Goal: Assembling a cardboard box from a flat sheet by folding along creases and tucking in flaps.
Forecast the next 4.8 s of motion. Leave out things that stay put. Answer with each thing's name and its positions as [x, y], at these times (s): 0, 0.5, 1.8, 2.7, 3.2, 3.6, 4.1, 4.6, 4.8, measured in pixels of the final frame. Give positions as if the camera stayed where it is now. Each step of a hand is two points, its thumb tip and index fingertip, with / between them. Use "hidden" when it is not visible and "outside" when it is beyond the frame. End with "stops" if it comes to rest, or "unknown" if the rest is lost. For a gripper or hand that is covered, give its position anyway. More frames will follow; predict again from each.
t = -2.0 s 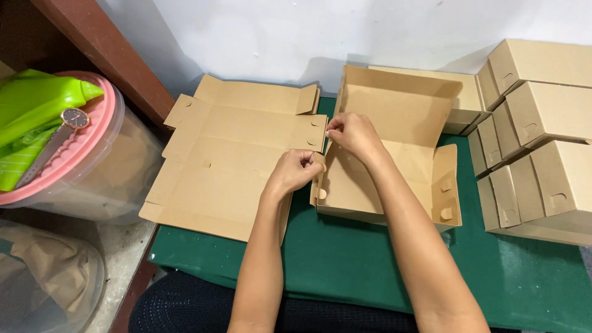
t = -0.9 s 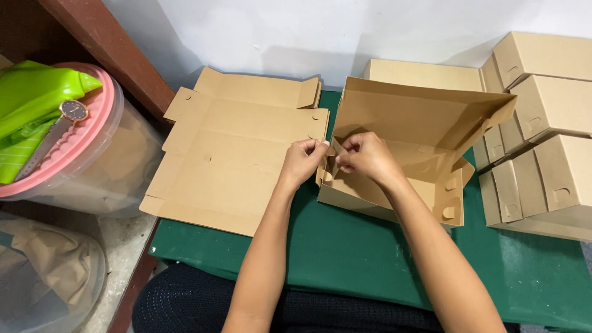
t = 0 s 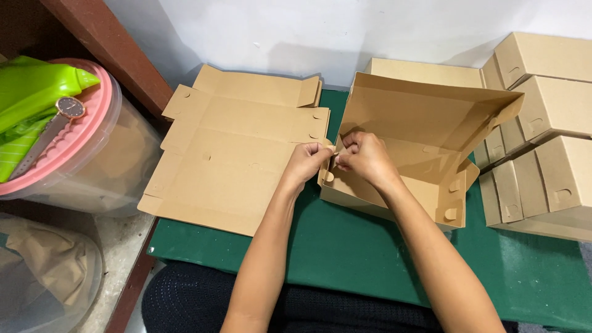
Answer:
brown cardboard box with hinged lid: [407, 155] [407, 154] [409, 154] [400, 155] [399, 148] [397, 150] [395, 145] [392, 144] [389, 143]
left hand: [332, 151]/[327, 159] [330, 145]/[328, 156] [328, 148]/[326, 154] [331, 151]/[325, 147] [369, 160]/[358, 163] [465, 162]/[487, 150] [452, 143]/[458, 149] [439, 137]/[446, 140] [428, 135]/[437, 137]
right hand: [340, 160]/[341, 148] [336, 152]/[336, 149] [344, 155]/[340, 154] [422, 144]/[423, 142] [454, 181]/[454, 176] [458, 181]/[462, 178] [451, 184]/[460, 182] [453, 186]/[462, 173] [455, 187]/[457, 170]

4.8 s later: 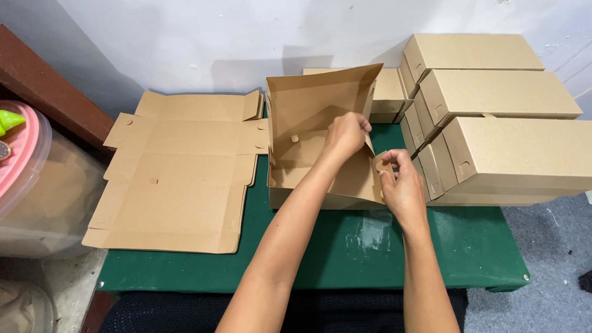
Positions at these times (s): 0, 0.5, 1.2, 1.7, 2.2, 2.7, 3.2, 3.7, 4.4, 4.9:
brown cardboard box with hinged lid: [327, 143] [323, 145] [325, 151] [325, 151] [325, 152] [324, 153] [322, 153] [329, 158] stops
left hand: [361, 132]/[369, 132] [357, 137]/[359, 130] [366, 164]/[371, 151] [369, 166]/[373, 152] [372, 168]/[375, 156] [371, 177]/[376, 174] [360, 185]/[363, 185] [257, 156]/[240, 146] [261, 138]/[262, 117] [262, 137]/[261, 130]
right hand: [384, 174]/[383, 159] [386, 166]/[380, 160] [373, 159]/[386, 150] [375, 163]/[386, 147] [382, 155]/[381, 149] [376, 156]/[379, 152] [379, 165]/[382, 172] [379, 165]/[384, 161] [255, 137]/[270, 130] [274, 141]/[273, 143]

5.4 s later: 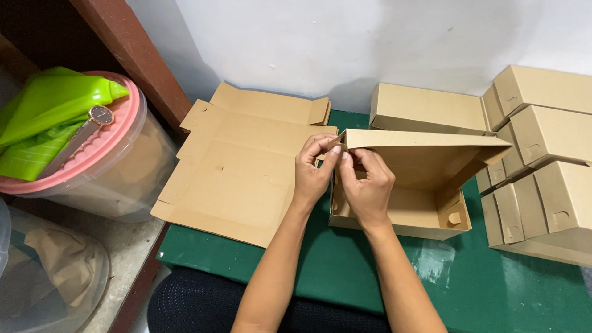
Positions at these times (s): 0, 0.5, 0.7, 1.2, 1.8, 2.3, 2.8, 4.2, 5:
left hand: [338, 147]/[341, 143] [345, 152]/[345, 149] [340, 150]/[340, 142] [340, 151]/[342, 149] [336, 151]/[338, 154] [343, 160]/[329, 120] [338, 156]/[347, 136] [513, 226]/[468, 185] [475, 198]/[474, 191]
right hand: [348, 155]/[348, 152] [351, 154]/[345, 153] [352, 155]/[349, 157] [352, 157]/[351, 156] [351, 154]/[347, 170] [351, 161]/[349, 174] [353, 165]/[354, 154] [471, 196]/[483, 182] [489, 192]/[485, 192]

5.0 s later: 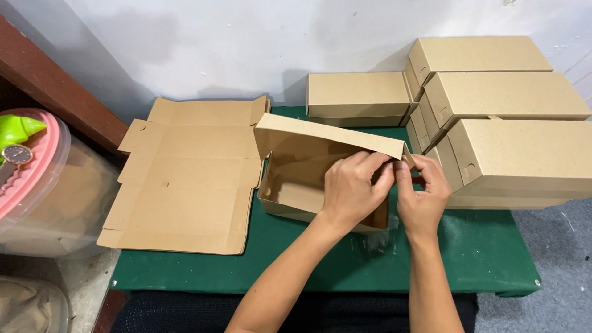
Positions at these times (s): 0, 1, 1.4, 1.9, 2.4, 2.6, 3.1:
brown cardboard box with hinged lid: [328, 172] [324, 172] [319, 173] [321, 173] [320, 169] stops
right hand: [404, 159]/[402, 160] [393, 164]/[396, 164] [395, 170]/[393, 161] [395, 167]/[397, 165] [389, 166]/[392, 162] [384, 169]/[389, 160] [386, 170]/[393, 164]

